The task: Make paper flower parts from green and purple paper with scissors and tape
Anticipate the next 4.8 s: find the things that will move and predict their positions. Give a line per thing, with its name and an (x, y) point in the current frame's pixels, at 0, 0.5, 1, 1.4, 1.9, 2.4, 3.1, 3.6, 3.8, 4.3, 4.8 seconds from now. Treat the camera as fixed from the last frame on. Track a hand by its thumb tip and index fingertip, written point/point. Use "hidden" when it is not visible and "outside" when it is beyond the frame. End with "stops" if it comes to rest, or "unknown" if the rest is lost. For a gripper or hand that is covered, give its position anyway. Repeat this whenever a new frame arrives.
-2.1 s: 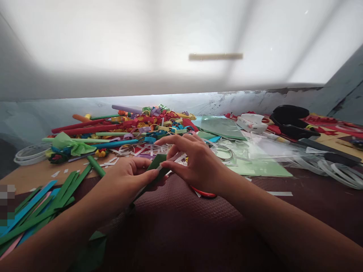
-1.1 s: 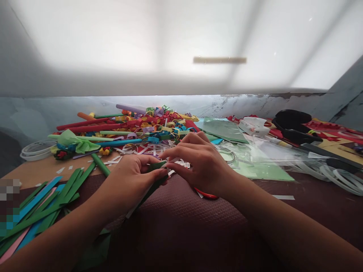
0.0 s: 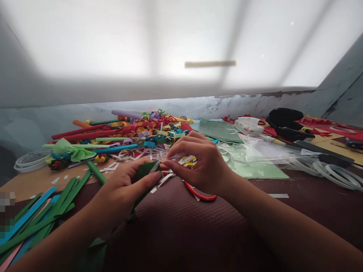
green folded paper leaf with tape strip: (145, 175) (145, 174) (147, 176) (147, 176) (146, 178) (149, 182) (141, 184) (137, 175) (140, 176) (135, 169) (135, 162)
white tape backing strip: hidden hidden hidden hidden hidden hidden hidden (189, 191) (190, 197) (184, 184) (175, 134)
left hand: (165, 170)/(165, 171) (164, 169)/(161, 178) (162, 169)/(163, 174) (161, 171)/(159, 182) (161, 173)/(165, 173) (162, 173)/(161, 185) (154, 171)/(153, 180) (152, 165)/(148, 158) (156, 165)/(149, 157) (149, 161)/(143, 161) (160, 168)/(145, 174)
right hand: (163, 162)/(168, 162) (163, 165)/(157, 168) (161, 166)/(162, 170) (159, 170)/(157, 173) (160, 170)/(163, 174) (159, 172)/(164, 175) (159, 171)/(159, 174) (177, 162)/(163, 135) (179, 167)/(165, 140) (184, 159)/(174, 141) (178, 155)/(176, 118)

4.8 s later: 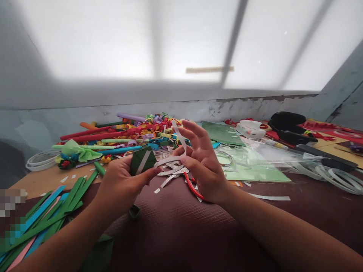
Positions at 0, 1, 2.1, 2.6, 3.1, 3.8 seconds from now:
green folded paper leaf with tape strip: (142, 162) (132, 162) (169, 157) (162, 158) (145, 180) (154, 172)
green folded paper leaf: (100, 252) (100, 252) (100, 252) (100, 252) (118, 219) (167, 154)
thin white tape roll: (170, 168) (164, 172) (174, 194) stops
white tape backing strip: (179, 137) (162, 154) hidden hidden hidden hidden
left hand: (165, 168)/(151, 174) (151, 160)/(139, 177) (163, 165)/(161, 177) (94, 208)/(99, 203) (85, 223)/(110, 219) (135, 153)/(130, 130)
right hand: (182, 157)/(180, 122) (171, 155)/(156, 171) (171, 149)/(181, 158) (165, 163)/(169, 156) (155, 176)/(151, 172) (174, 161)/(170, 159)

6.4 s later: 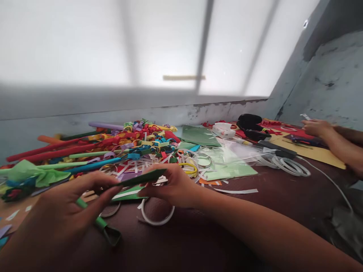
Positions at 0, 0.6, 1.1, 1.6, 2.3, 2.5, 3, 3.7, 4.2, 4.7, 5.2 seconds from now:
green folded paper leaf: (142, 178) (141, 180) (145, 266) stops
purple paper petal: (129, 176) (129, 176) (122, 178) (113, 186) (130, 188) (135, 183) (141, 185) (129, 186) (142, 199) (139, 208) (151, 189)
right hand: (135, 196)/(140, 187) (146, 179)/(147, 175) (125, 181)/(125, 174) (121, 202)/(124, 200) (133, 186)/(127, 173) (137, 172)/(140, 171) (143, 163)/(148, 163) (138, 183)/(128, 184) (137, 182)/(130, 168) (136, 177)/(128, 180) (149, 156)/(148, 162)

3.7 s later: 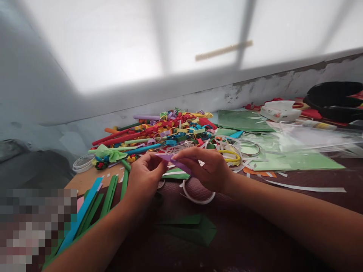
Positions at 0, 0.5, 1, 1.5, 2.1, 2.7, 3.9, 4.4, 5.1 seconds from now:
purple paper petal: (173, 162) (185, 174) (183, 181) (192, 167) (168, 165) (154, 157) hidden (151, 142) (166, 148)
left hand: (174, 160)/(168, 159) (179, 164)/(168, 158) (178, 165)/(166, 158) (174, 157)/(168, 165) (163, 152)/(167, 160) (135, 137)/(141, 142) unknown
right hand: (181, 160)/(172, 160) (179, 159)/(171, 147) (178, 155)/(171, 157) (189, 137)/(186, 143) (181, 170)/(172, 155) (179, 162)/(178, 153) (238, 84)/(227, 93) (209, 163)/(209, 164) (190, 172)/(179, 175)

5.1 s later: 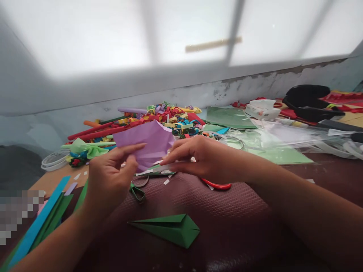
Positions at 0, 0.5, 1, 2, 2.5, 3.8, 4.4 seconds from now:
purple paper petal: (146, 144) (149, 143) (158, 150) (166, 167) (167, 169) (162, 171) (159, 182)
left hand: (134, 155)/(144, 146) (147, 152)/(136, 132) (152, 155)/(157, 150) (154, 161)/(166, 152) (158, 159)/(171, 154) (153, 160)/(163, 157) (151, 162)/(159, 164)
right hand: (172, 170)/(159, 173) (163, 156)/(160, 160) (151, 157)/(154, 160) (155, 157)/(158, 158) (157, 156)/(159, 158) (155, 159)/(154, 161) (153, 163)/(154, 170)

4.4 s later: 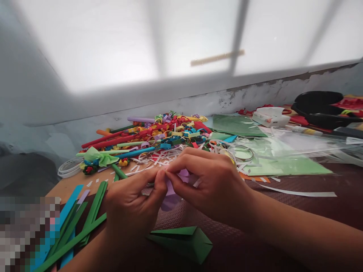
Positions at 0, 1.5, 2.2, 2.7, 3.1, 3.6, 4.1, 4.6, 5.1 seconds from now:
purple paper petal: (173, 190) hidden (174, 161) (161, 152) (161, 164) (147, 168) (147, 169) (141, 162) (138, 159)
thin white tape roll: hidden (186, 196) (195, 195) stops
right hand: (168, 172)/(168, 178) (169, 199)/(164, 186) (189, 133)/(183, 133) (169, 168)/(166, 169) (172, 170)/(167, 173) (167, 178)/(161, 181) (166, 177)/(164, 181) (169, 168)/(165, 168) (169, 169)/(160, 170)

